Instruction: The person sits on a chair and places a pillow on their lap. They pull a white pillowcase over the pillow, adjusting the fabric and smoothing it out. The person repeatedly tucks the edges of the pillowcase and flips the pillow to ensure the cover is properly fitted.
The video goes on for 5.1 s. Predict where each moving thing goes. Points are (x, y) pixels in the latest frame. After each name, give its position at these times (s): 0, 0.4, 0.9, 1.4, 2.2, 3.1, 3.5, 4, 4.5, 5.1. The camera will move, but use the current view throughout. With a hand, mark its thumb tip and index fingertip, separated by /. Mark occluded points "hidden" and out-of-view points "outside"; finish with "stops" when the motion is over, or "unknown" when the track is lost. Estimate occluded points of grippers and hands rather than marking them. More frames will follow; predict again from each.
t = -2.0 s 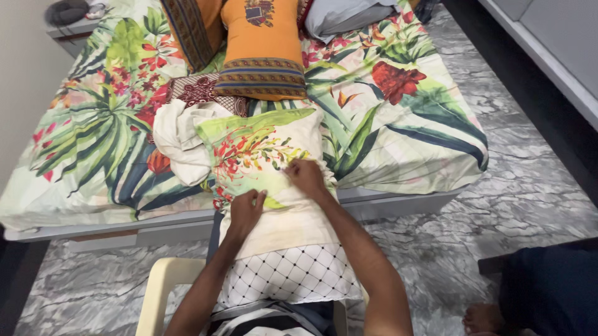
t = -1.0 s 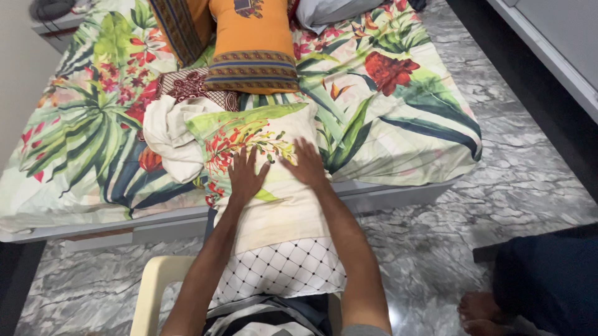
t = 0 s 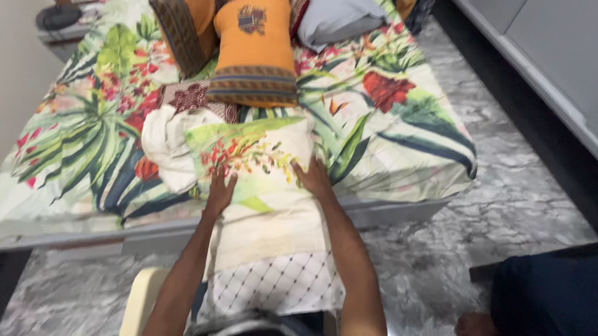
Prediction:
white pillow with black diamond pattern: (273, 282) (272, 288) (269, 289) (268, 277) (233, 274) (253, 280) (248, 283) (258, 282) (258, 279) (260, 277)
cream pillowcase with floral front: (262, 185) (263, 188) (260, 187) (245, 163) (233, 171) (246, 175) (242, 175) (248, 175) stops
left hand: (238, 173)/(220, 161) (261, 179)/(249, 162) (242, 190)/(222, 174) (234, 223)/(242, 215) (143, 189)/(166, 179) (222, 204)/(220, 206) (226, 176)/(212, 163) (226, 175)/(226, 171) (218, 175)/(218, 174) (226, 173)/(225, 171)
right hand: (291, 165)/(312, 151) (272, 180)/(286, 157) (296, 169)/(311, 187) (241, 188)/(234, 158) (259, 205)/(275, 170) (258, 186)/(268, 180) (267, 174)/(275, 163) (283, 168)/(283, 167) (284, 159)/(286, 159) (284, 157)/(287, 159)

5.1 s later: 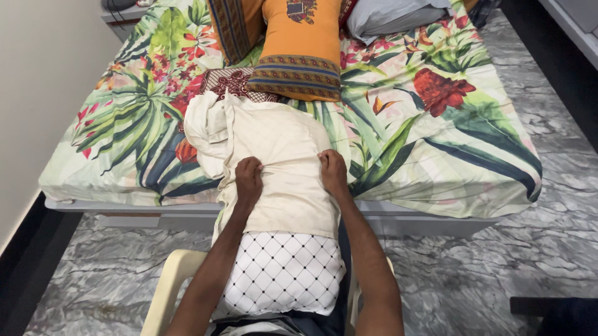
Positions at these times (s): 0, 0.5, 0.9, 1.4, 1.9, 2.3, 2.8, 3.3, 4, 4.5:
left hand: (261, 165)/(261, 163) (265, 165)/(260, 166) (262, 161)/(261, 160) (260, 175)/(253, 181) (260, 180)/(251, 180) (252, 172)/(251, 176) (253, 175)/(247, 185) (249, 156)/(226, 154) (229, 158)/(227, 162) (229, 164)/(224, 172)
right hand: (320, 154)/(323, 157) (303, 164)/(306, 156) (315, 154)/(314, 155) (299, 171)/(301, 174) (303, 171)/(310, 172) (302, 166)/(302, 167) (296, 177)/(302, 182) (309, 163)/(326, 156) (314, 163)/(327, 157) (317, 165)/(330, 174)

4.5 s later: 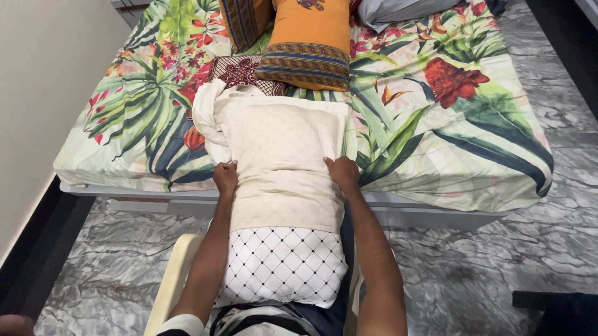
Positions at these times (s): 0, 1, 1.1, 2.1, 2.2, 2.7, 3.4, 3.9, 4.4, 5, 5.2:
white pillow with black diamond pattern: (284, 264) (283, 266) (283, 267) (281, 269) (284, 266) (299, 223) (299, 226) (297, 232) (298, 230) (302, 235) (301, 235)
cream pillowcase with floral front: (286, 163) (285, 165) (285, 165) (284, 166) (285, 164) (295, 131) (295, 134) stops
left hand: (236, 157)/(231, 165) (264, 174)/(259, 171) (263, 174)/(259, 179) (245, 174)/(237, 175) (243, 171)/(234, 169) (262, 154)/(243, 145) (270, 155)/(270, 164) (269, 164)/(266, 172) (266, 172)/(261, 175) (256, 172)/(252, 181) (254, 173)/(253, 181)
right hand: (324, 159)/(337, 168) (291, 171)/(301, 170) (293, 173)/(302, 176) (305, 171)/(331, 179) (306, 166)/(331, 167) (320, 158)/(334, 138) (314, 149)/(320, 154) (303, 159)/(314, 163) (318, 155)/(333, 163) (330, 161)/(347, 174) (330, 165)/(351, 184)

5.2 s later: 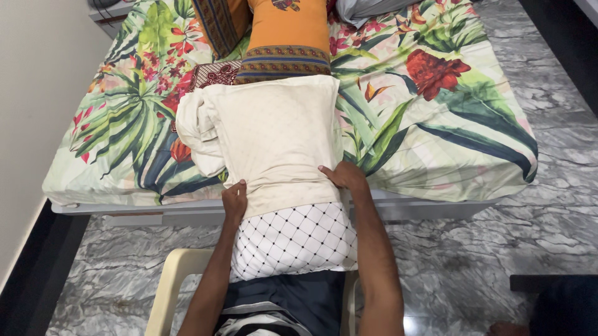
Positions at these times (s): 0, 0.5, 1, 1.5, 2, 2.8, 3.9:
white pillow with black diamond pattern: (294, 240) (298, 241) (297, 250) (292, 250) (292, 248) (288, 285) (284, 285)
cream pillowcase with floral front: (280, 144) (282, 146) (284, 150) (284, 152) (285, 152) (287, 180) (290, 180)
left hand: (243, 181)/(243, 189) (283, 177)/(276, 170) (273, 183)/(269, 195) (281, 158)/(267, 141) (278, 153)/(262, 137) (253, 175)/(229, 161) (270, 152)/(258, 135)
right hand: (318, 168)/(341, 185) (309, 182)/(317, 177) (300, 191)/(325, 192) (284, 160)/(294, 134) (309, 157)/(333, 141) (311, 180)/(339, 174) (280, 167)/(297, 136)

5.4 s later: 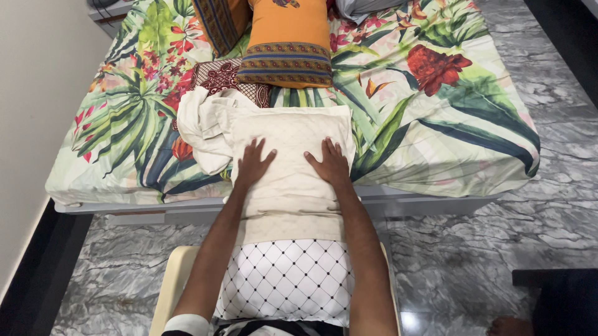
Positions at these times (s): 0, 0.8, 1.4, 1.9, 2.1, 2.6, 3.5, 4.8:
white pillow with black diamond pattern: (286, 278) (281, 276) (279, 281) (280, 280) (279, 281) (284, 243) (289, 244) (296, 247)
cream pillowcase with floral front: (290, 174) (289, 173) (287, 176) (287, 175) (286, 176) (278, 140) (282, 144) (286, 148)
left hand: (275, 154)/(262, 140) (282, 144)/(269, 128) (256, 156)/(239, 144) (250, 163)/(247, 166) (248, 164)/(245, 163) (241, 136)/(224, 133) (262, 183)/(257, 188) (278, 174)/(270, 161)
right hand: (306, 156)/(325, 140) (283, 139)/(304, 124) (301, 141)/(328, 127) (301, 152)/(327, 142) (308, 152)/(338, 154) (290, 131)/(316, 109) (280, 191)/(291, 187) (323, 164)/(324, 156)

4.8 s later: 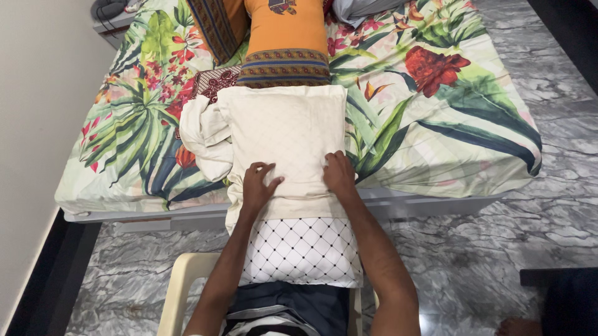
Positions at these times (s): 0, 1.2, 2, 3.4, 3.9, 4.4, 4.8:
left hand: (280, 178)/(272, 166) (265, 172)/(265, 170) (269, 172)/(270, 170) (268, 188)/(266, 189) (269, 199)/(266, 200) (269, 198)/(264, 206) (258, 201)/(255, 204)
right hand: (325, 168)/(326, 159) (286, 173)/(287, 163) (287, 169)/(290, 169) (288, 189)/(294, 185) (282, 201)/(286, 197) (281, 210)/(291, 205) (317, 211)/(324, 199)

